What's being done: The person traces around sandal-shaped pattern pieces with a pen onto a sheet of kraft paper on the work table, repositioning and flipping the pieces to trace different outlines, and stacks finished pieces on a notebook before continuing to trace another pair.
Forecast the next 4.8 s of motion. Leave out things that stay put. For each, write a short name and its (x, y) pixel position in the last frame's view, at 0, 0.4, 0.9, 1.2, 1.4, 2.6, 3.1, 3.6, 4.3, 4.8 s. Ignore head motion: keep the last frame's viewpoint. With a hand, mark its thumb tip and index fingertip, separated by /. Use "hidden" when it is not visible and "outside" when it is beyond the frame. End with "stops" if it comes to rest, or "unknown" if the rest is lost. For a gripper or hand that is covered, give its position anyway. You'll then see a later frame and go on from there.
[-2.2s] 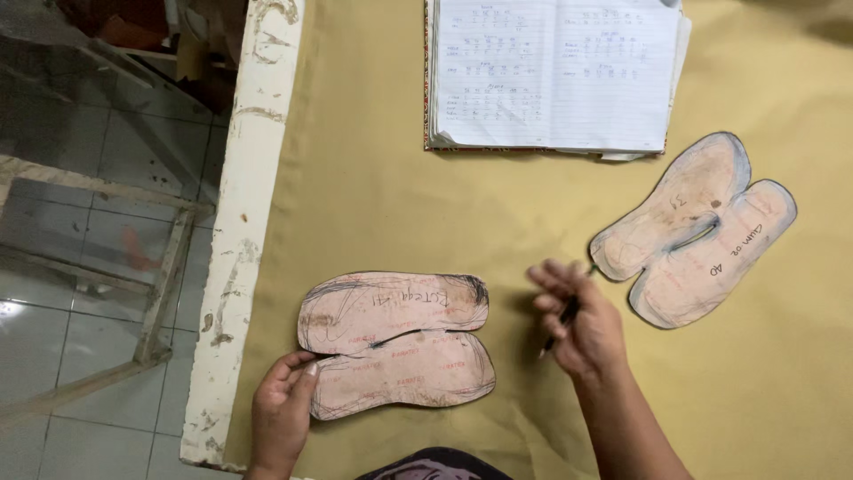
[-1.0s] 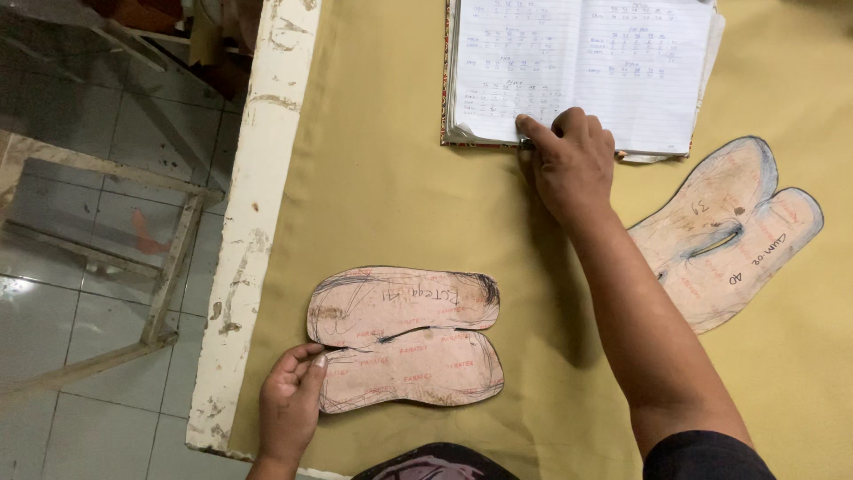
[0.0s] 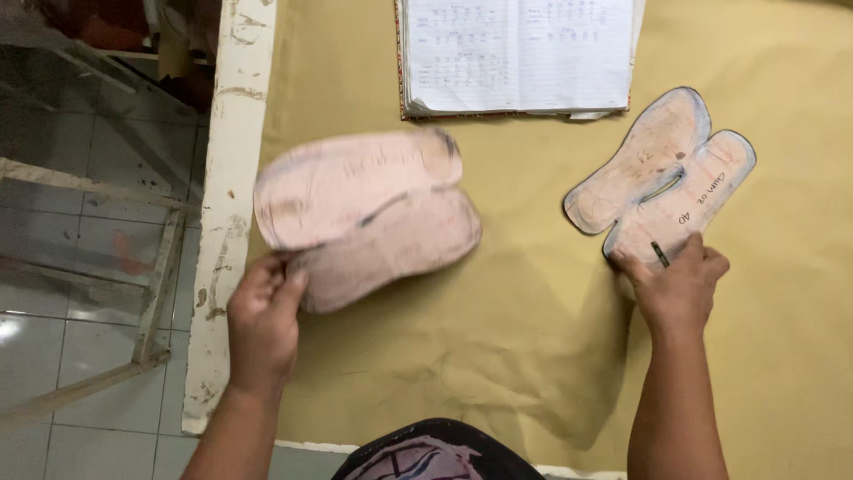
pink double-sole pattern with black scribbles: (367, 217) (470, 52) stops
double-sole pattern marked GUM-02 40: (661, 181) (661, 181) (669, 164) (667, 165) (667, 166) (363, 268) (373, 234) (360, 238) (349, 244) (349, 244)
dark green pen: (660, 255) (650, 259) (693, 206) (703, 197) (723, 209) (538, 314) (486, 298) (476, 281) stops
left hand: (300, 276)/(301, 251) (370, 111)/(332, 84) (350, 356)/(348, 314) (298, 343)/(283, 307) (300, 342)/(283, 306) (281, 282)/(288, 268) (324, 316)/(334, 311) (283, 292)/(275, 257) stops
right hand: (619, 255)/(701, 232) (610, 257)/(689, 255) (633, 214)/(692, 219) (638, 200)/(704, 215) (663, 196)/(689, 198) (538, 259)/(522, 242) (450, 295)/(452, 291) (444, 285)/(457, 268) (443, 289)/(452, 279) (443, 286)/(451, 279)

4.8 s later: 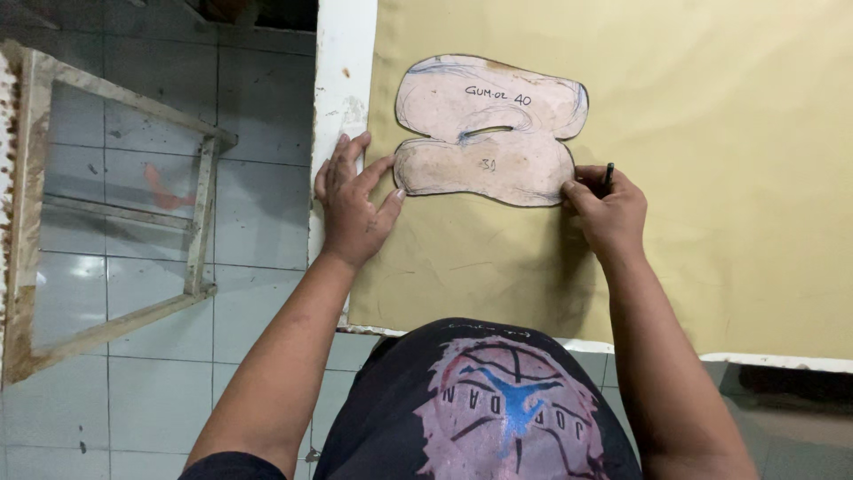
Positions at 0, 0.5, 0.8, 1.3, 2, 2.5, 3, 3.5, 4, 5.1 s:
double-sole pattern marked GUM-02 40: (489, 131) (490, 133) (491, 135) (468, 118) stops
dark green pen: (608, 176) (605, 179) (589, 178) (483, 173) (384, 150) (405, 115) (394, 61) (565, 54) (562, 132) (583, 206)
left hand: (400, 196)/(393, 164) (400, 195)/(394, 163) (433, 193)/(448, 179) (504, 240)/(500, 202) (505, 224)/(513, 197) (503, 225)/(500, 198) (497, 215)/(491, 185) (497, 238)/(495, 182) (497, 243)/(493, 186) (483, 136)/(486, 166)
right hand: (569, 182)/(575, 175) (568, 186)/(575, 182) (565, 189)/(580, 180) (462, 186)/(460, 176) (373, 165)/(382, 160) (387, 132)/(393, 121) (382, 82)/(391, 82) (559, 53)/(564, 53) (555, 132)/(563, 126) (566, 200)/(573, 199)

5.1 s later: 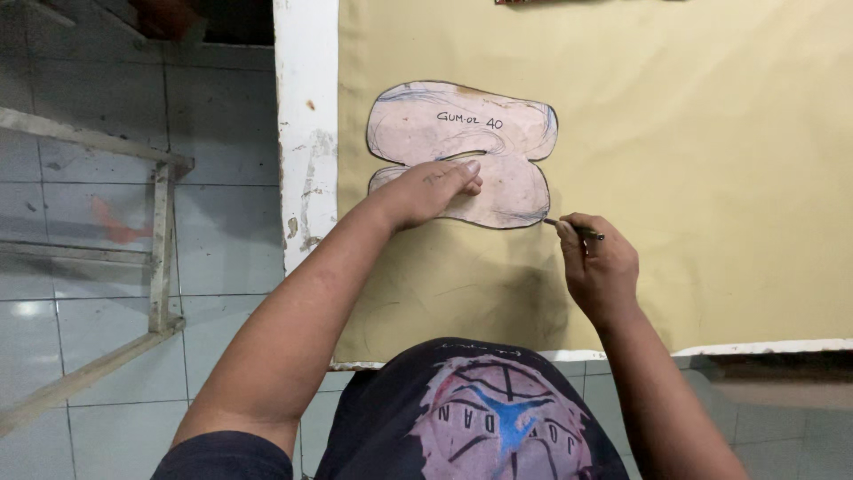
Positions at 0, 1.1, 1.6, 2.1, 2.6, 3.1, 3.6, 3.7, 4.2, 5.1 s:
double-sole pattern marked GUM-02 40: (462, 153) (462, 153) (462, 153) (458, 153) (657, 162) (642, 151) (652, 159) (653, 159) (655, 161) (675, 156)
dark green pen: (577, 229) (487, 154) (493, 149) (567, 180) (738, 215) (748, 189) (747, 191) (750, 191) (751, 193) (741, 148)
left hand: (474, 166)/(476, 191) (462, 218)/(470, 206) (459, 220)/(469, 204) (455, 221)/(466, 199) (452, 205)/(443, 163) (574, 226)/(563, 183) (569, 225)/(565, 188) (571, 226)/(565, 189) (574, 229)/(571, 193) (657, 246)/(654, 204)
right hand: (561, 225)/(567, 223) (483, 153)/(483, 149) (478, 148)/(484, 143) (554, 188)/(554, 186) (704, 216)/(726, 223) (719, 201)/(719, 185) (714, 204)/(719, 196) (715, 203)/(721, 196) (716, 206)/(724, 203) (715, 165)/(710, 162)

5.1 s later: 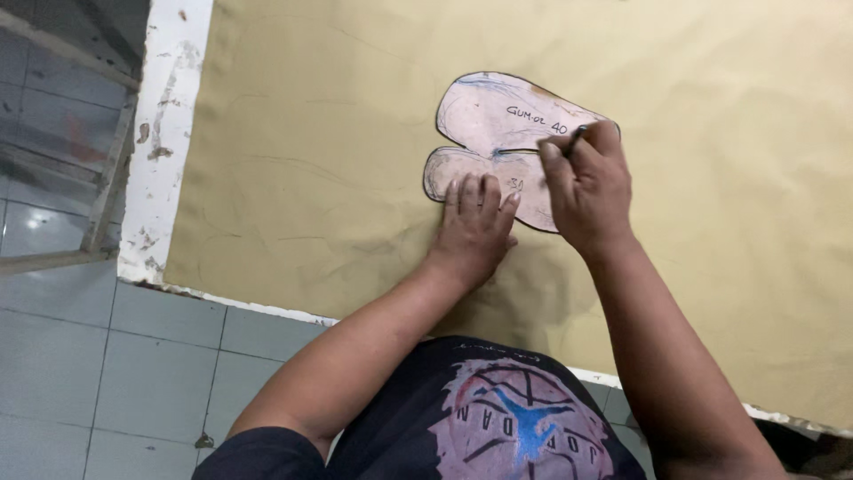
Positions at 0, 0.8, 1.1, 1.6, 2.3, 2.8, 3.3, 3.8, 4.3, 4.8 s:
dark green pen: (572, 141) (491, 123) (474, 47) (663, 114) (624, 234) (469, 193) (433, 181) (550, 149) (573, 138) (618, 197)
left hand: (510, 242)/(510, 196) (515, 240)/(518, 193) (510, 240)/(516, 189) (512, 239)/(519, 188) (513, 223)/(517, 192) (506, 119)/(496, 171) (495, 118)/(494, 164) (481, 195)/(494, 180) (480, 195)/(493, 182) (483, 203)/(491, 178)
right hand: (545, 155)/(545, 153) (474, 136)/(478, 132) (453, 67)/(460, 68) (642, 114)/(646, 111) (606, 228)/(615, 224) (457, 203)/(461, 193) (427, 187)/(431, 176) (545, 148)/(544, 143) (555, 132)/(559, 132) (605, 198)/(611, 195)

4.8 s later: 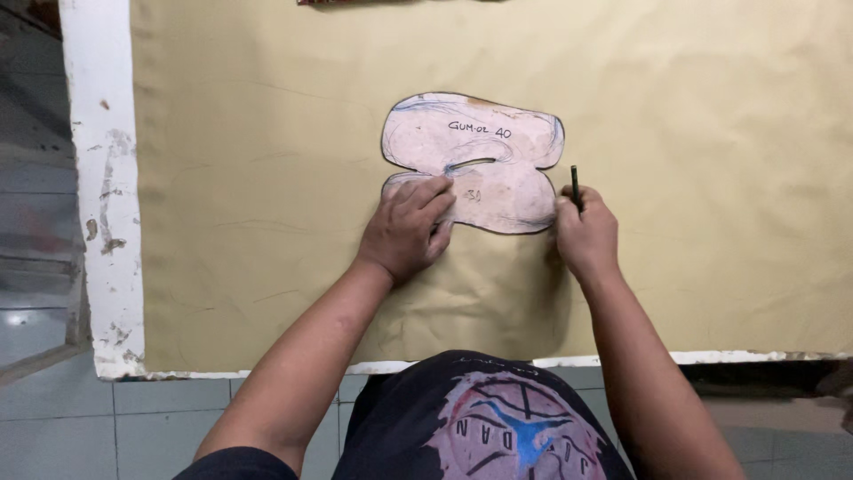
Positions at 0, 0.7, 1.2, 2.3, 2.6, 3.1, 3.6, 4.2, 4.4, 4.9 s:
double-sole pattern marked GUM-02 40: (472, 163) (703, 179) (648, 176) (660, 177) (655, 175) (666, 165) stops
dark green pen: (576, 187) (794, 221) (729, 206) (743, 207) (736, 205) (727, 168) (621, 175) (631, 103) (684, 78) (814, 148)
left hand: (448, 224)/(450, 198) (506, 229)/(500, 197) (568, 238)/(559, 206) (580, 238)/(575, 208) (578, 234)/(573, 204) (648, 253)/(649, 215) (662, 259)/(653, 214) (663, 249)/(668, 202) stops
right hand: (564, 191)/(570, 185) (750, 229)/(766, 214) (708, 221)/(709, 207) (718, 223)/(723, 218) (718, 222)/(721, 219) (708, 182)/(700, 180) (608, 195)/(607, 189) (616, 119)/(617, 117) (667, 88)/(668, 84) (792, 151)/(797, 145)

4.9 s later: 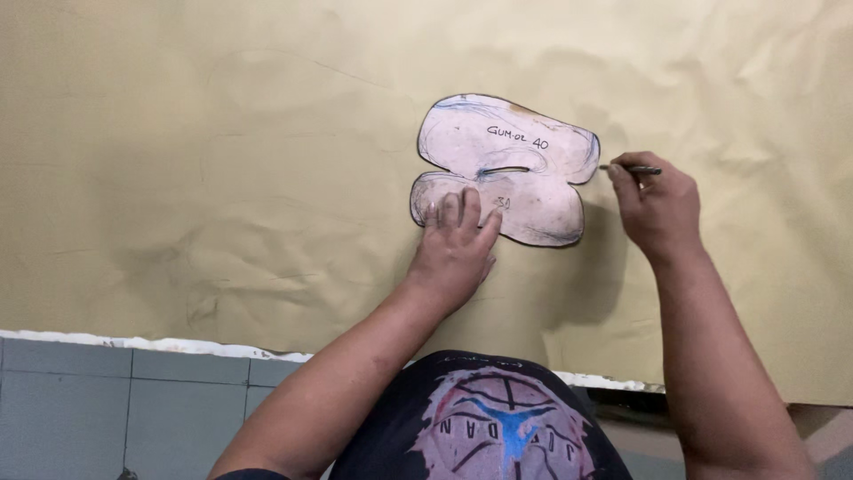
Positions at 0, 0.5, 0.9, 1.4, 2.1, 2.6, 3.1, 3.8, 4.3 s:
double-sole pattern marked GUM-02 40: (505, 169) (505, 169) (505, 169) (505, 169) (505, 169) (505, 169) (717, 210) (678, 210) (693, 215)
dark green pen: (633, 168) (613, 244) (495, 238) (461, 237) (554, 162) (596, 210) (782, 269) (740, 253) (746, 256)
left hand: (489, 260)/(494, 212) (492, 250)/(496, 211) (499, 173)/(471, 191) (477, 175)/(475, 194) (467, 224)/(472, 201) (465, 230)/(468, 194) (478, 226)/(473, 188) (599, 262)/(596, 227) (600, 262)/(598, 228)
right hand: (613, 169)/(620, 163) (596, 241)/(601, 234) (477, 241)/(480, 232) (445, 240)/(445, 231) (531, 160)/(537, 160) (585, 218)/(591, 212) (743, 264)/(779, 257) (726, 265)/(732, 242) (724, 266)/(732, 247)

